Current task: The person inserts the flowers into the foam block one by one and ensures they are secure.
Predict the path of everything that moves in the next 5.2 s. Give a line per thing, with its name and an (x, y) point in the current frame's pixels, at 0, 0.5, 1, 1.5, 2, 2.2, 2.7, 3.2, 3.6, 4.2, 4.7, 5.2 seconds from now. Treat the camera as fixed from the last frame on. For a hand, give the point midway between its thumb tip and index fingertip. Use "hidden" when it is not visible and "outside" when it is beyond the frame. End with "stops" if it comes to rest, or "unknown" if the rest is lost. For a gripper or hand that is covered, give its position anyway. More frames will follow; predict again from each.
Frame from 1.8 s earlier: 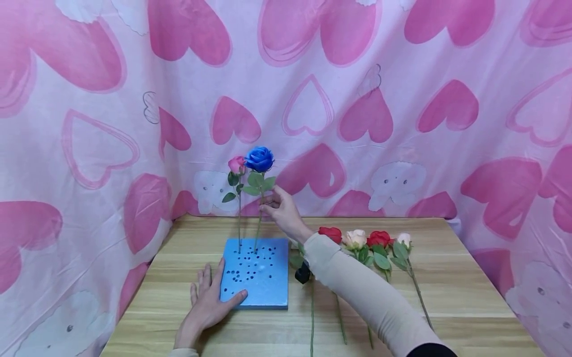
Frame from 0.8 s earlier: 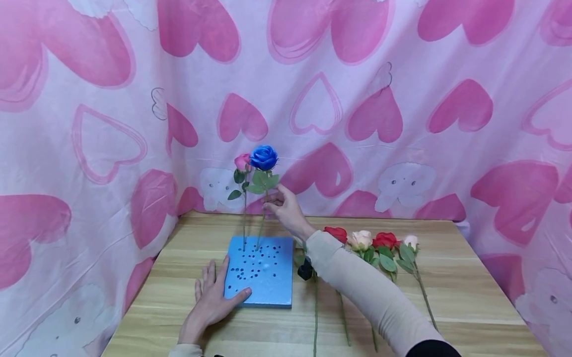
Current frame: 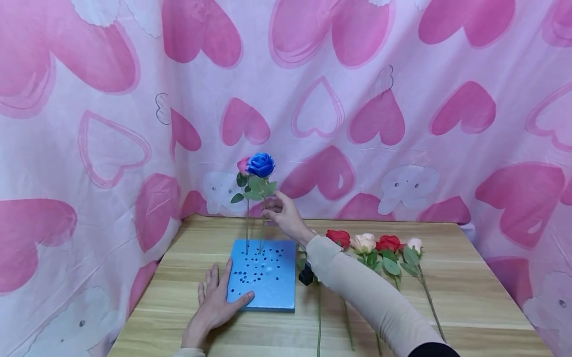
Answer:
right hand: (262, 205) (262, 208) (262, 211) (267, 203) (284, 197) (293, 195) (305, 196) (313, 193) (337, 192) (391, 194) (423, 200) (437, 211)

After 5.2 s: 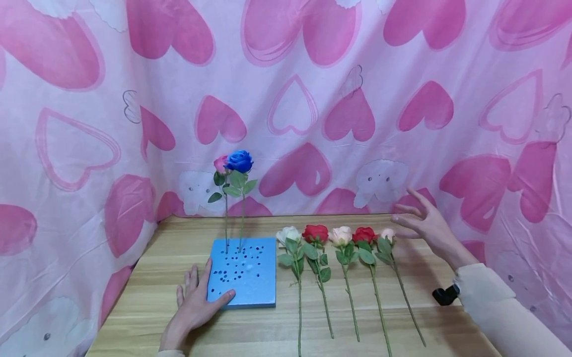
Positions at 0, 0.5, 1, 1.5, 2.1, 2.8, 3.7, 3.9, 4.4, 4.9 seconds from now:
small pale pink rose with dark stem: (392, 258) (392, 258) (392, 258) (392, 258) (392, 258) (394, 256) (401, 244) (401, 235) (397, 223) (372, 208)
right hand: (405, 202) (411, 226) (410, 249) (405, 265) (403, 273) (400, 276) (402, 261) (401, 252) (393, 238) (371, 223)

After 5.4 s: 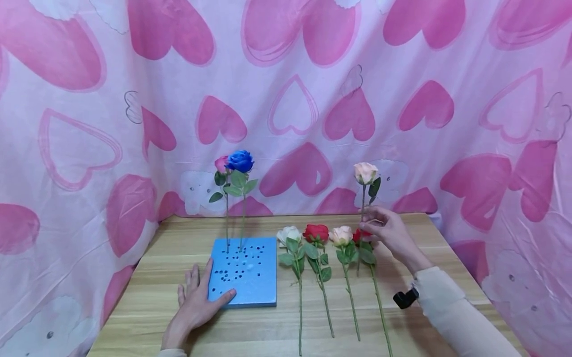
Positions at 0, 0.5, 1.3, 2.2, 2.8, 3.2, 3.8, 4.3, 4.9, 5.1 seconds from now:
small pale pink rose with dark stem: (364, 202) (349, 197) (335, 192) (303, 186) (282, 186) (274, 187) (264, 189) stops
right hand: (362, 219) (347, 215) (334, 208) (301, 205) (280, 205) (271, 205) (262, 207) (260, 212) stops

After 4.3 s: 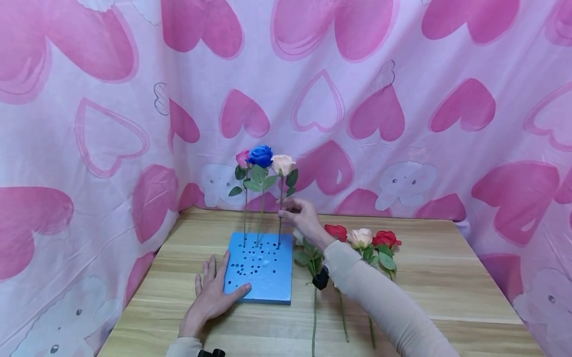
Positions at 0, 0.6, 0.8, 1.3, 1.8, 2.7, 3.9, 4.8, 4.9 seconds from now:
right hand: (278, 209) (280, 211) (282, 209) (286, 207) (297, 209) (327, 206) (375, 210) (403, 230) (405, 233)

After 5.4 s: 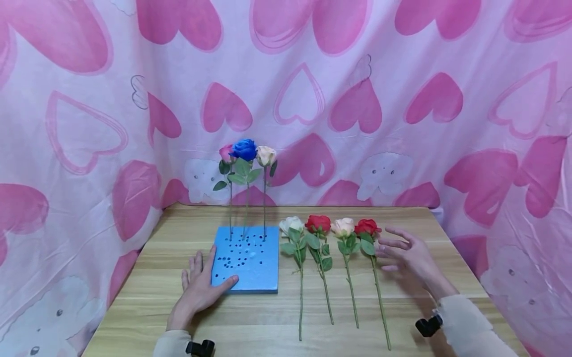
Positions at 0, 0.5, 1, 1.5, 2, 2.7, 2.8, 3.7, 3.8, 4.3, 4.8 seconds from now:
long-stemmed red rose: (369, 249) (369, 249) (369, 249) (369, 249) (369, 249) (377, 246) (377, 246) (379, 245) (380, 243) (388, 222) (387, 196)
right hand: (387, 239) (386, 250) (385, 256) (382, 257) (377, 262) (374, 270) (375, 270) (379, 265) (380, 264) (384, 245) (376, 221)

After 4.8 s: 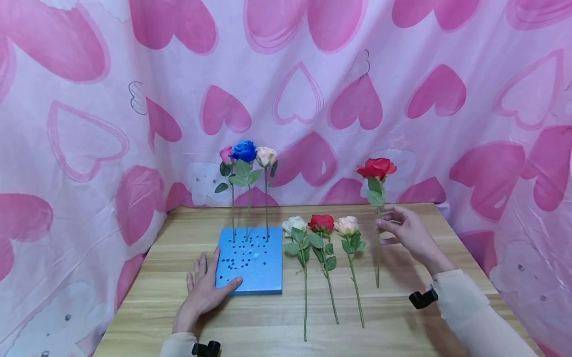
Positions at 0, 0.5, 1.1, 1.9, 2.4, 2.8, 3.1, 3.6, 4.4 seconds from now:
long-stemmed red rose: (377, 197) (367, 189) (352, 186) (323, 179) (307, 176) (292, 176) (282, 177) (267, 181) (251, 184)
right hand: (379, 219) (365, 209) (351, 206) (324, 197) (306, 195) (290, 195) (281, 197) (267, 200) (250, 205)

